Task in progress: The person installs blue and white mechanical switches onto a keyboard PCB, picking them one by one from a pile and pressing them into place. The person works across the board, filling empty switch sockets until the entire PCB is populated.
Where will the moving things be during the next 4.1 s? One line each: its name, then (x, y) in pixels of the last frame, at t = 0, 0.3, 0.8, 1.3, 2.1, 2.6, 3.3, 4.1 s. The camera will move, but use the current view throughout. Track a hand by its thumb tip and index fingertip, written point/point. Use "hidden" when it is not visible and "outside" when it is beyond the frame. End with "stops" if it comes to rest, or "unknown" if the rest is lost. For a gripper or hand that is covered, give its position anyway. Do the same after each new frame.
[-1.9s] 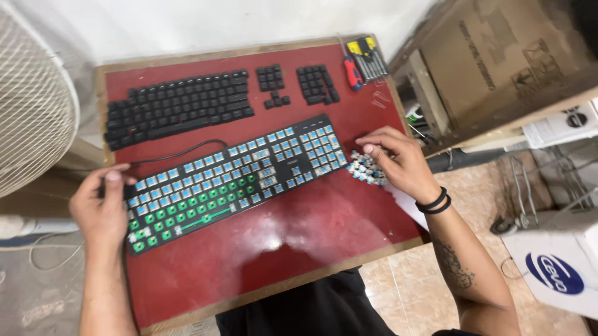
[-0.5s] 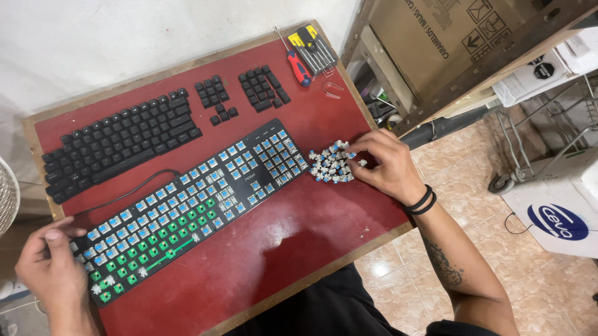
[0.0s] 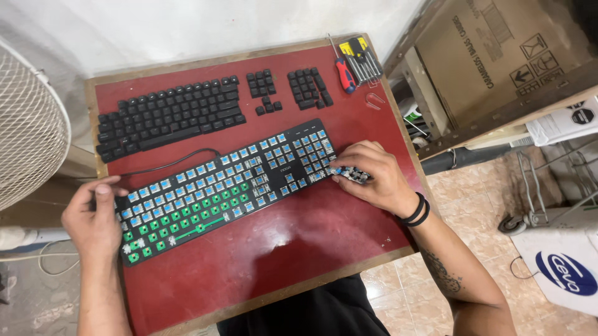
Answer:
blue and white keyboard switch: (335, 172) (298, 178) (238, 197) (231, 197) hidden hidden hidden hidden
blue and white keyboard switch: hidden hidden hidden hidden (392, 174) (392, 174) (391, 166) (265, 180)
right hand: (332, 178)/(331, 166) (294, 187)/(294, 171) (239, 202)/(236, 193) (235, 200)/(235, 198) (274, 186)/(267, 170) (408, 169)/(401, 161) (394, 170)/(394, 159) (267, 182)/(262, 177)

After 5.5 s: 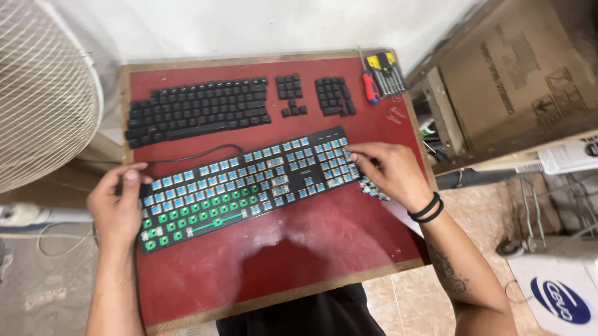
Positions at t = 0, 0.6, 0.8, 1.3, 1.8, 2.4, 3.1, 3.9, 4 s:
blue and white keyboard switch: hidden (399, 170) (397, 169) (395, 161) (326, 176) (249, 191) (245, 190) hidden hidden
right hand: (353, 158)/(346, 149) (400, 170)/(402, 165) (397, 170)/(400, 167) (386, 167)/(389, 153) (322, 183)/(327, 173) (251, 194)/(251, 190) (247, 192)/(251, 190) (334, 165)/(328, 155) (380, 158)/(370, 150)

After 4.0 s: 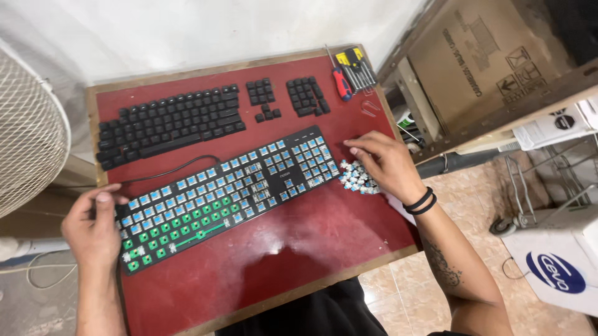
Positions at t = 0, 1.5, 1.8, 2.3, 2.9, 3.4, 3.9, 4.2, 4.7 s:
blue and white keyboard switch: hidden (310, 165) (265, 185) (208, 209) (209, 204) (216, 202) hidden hidden hidden
left hand: (105, 188)/(116, 186) (106, 189)/(115, 186) (104, 191)/(116, 185) (100, 190)/(113, 185) (101, 190)/(113, 186) (99, 189)/(111, 184) (90, 188)/(98, 194) (71, 190)/(74, 194) (39, 199)/(54, 210)
right hand: (354, 151)/(345, 144) (307, 171)/(310, 160) (261, 191)/(265, 181) (207, 212)/(207, 204) (213, 208)/(212, 205) (221, 204)/(224, 199) (302, 185)/(299, 177) (387, 153)/(382, 148) (372, 159)/(366, 151)

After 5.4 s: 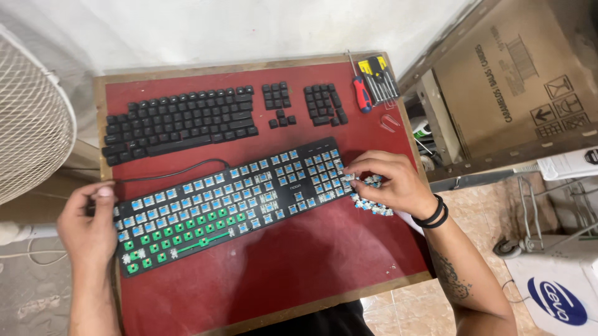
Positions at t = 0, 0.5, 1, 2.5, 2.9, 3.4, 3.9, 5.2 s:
blue and white keyboard switch: (349, 177) (258, 202) (207, 220) (205, 215) (209, 216) hidden hidden hidden
blue and white keyboard switch: hidden hidden hidden hidden hidden hidden (379, 181) (281, 202)
left hand: (107, 187)/(109, 184) (102, 191)/(112, 185) (95, 191)/(107, 186) (94, 191)/(106, 187) (97, 191)/(108, 188) (96, 190)/(105, 193) (90, 186)/(97, 202) (97, 193)/(108, 195)
right hand: (351, 180)/(347, 174) (259, 206)/(260, 198) (206, 223)/(208, 219) (204, 219)/(208, 214) (211, 218)/(216, 214) (265, 212)/(260, 194) (391, 181)/(374, 175) (281, 211)/(275, 201)

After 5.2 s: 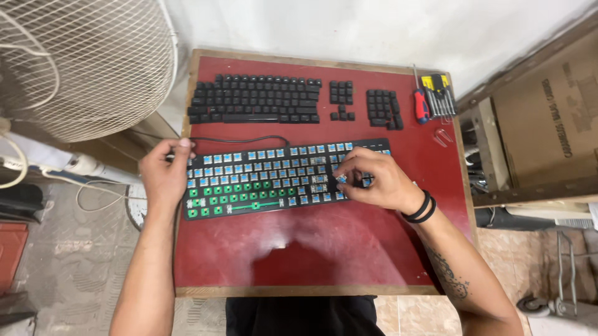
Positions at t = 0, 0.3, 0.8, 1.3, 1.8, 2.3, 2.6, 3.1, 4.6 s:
blue and white keyboard switch: (341, 179) (278, 184) (259, 183) hidden hidden hidden hidden hidden hidden
blue and white keyboard switch: hidden hidden hidden hidden hidden (419, 185) (420, 183) (393, 172) (248, 184)
right hand: (339, 187)/(337, 177) (279, 187)/(274, 181) (261, 187)/(262, 184) (276, 192)/(272, 181) (424, 173)/(415, 167) (421, 187)/(417, 182) (425, 187)/(420, 181) (399, 177)/(391, 168) (250, 187)/(254, 184)

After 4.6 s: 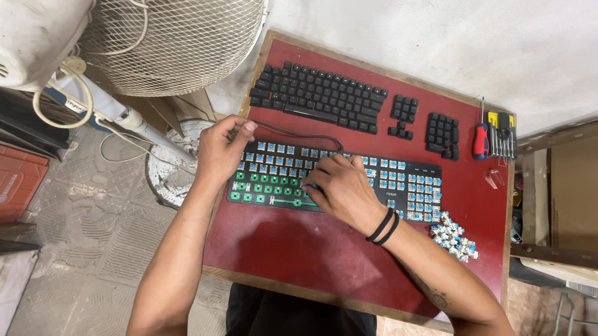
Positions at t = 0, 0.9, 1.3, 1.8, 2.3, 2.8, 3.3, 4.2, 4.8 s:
blue and white keyboard switch: hidden (461, 218) (462, 218) (472, 217) (419, 192) (307, 185) (290, 181) hidden hidden
left hand: (251, 124)/(254, 130) (247, 119)/(248, 131) (246, 119)/(245, 132) (245, 120)/(245, 132) (247, 122)/(253, 128) (247, 121)/(253, 126) (245, 121)/(251, 128) (247, 121)/(254, 124) (240, 117)/(237, 129)
right hand: (305, 188)/(309, 185) (489, 227)/(482, 215) (456, 223)/(456, 213) (468, 223)/(467, 213) (419, 199)/(418, 195) (313, 187)/(312, 181) (293, 184)/(296, 181) (441, 193)/(442, 180) (497, 260)/(494, 246)

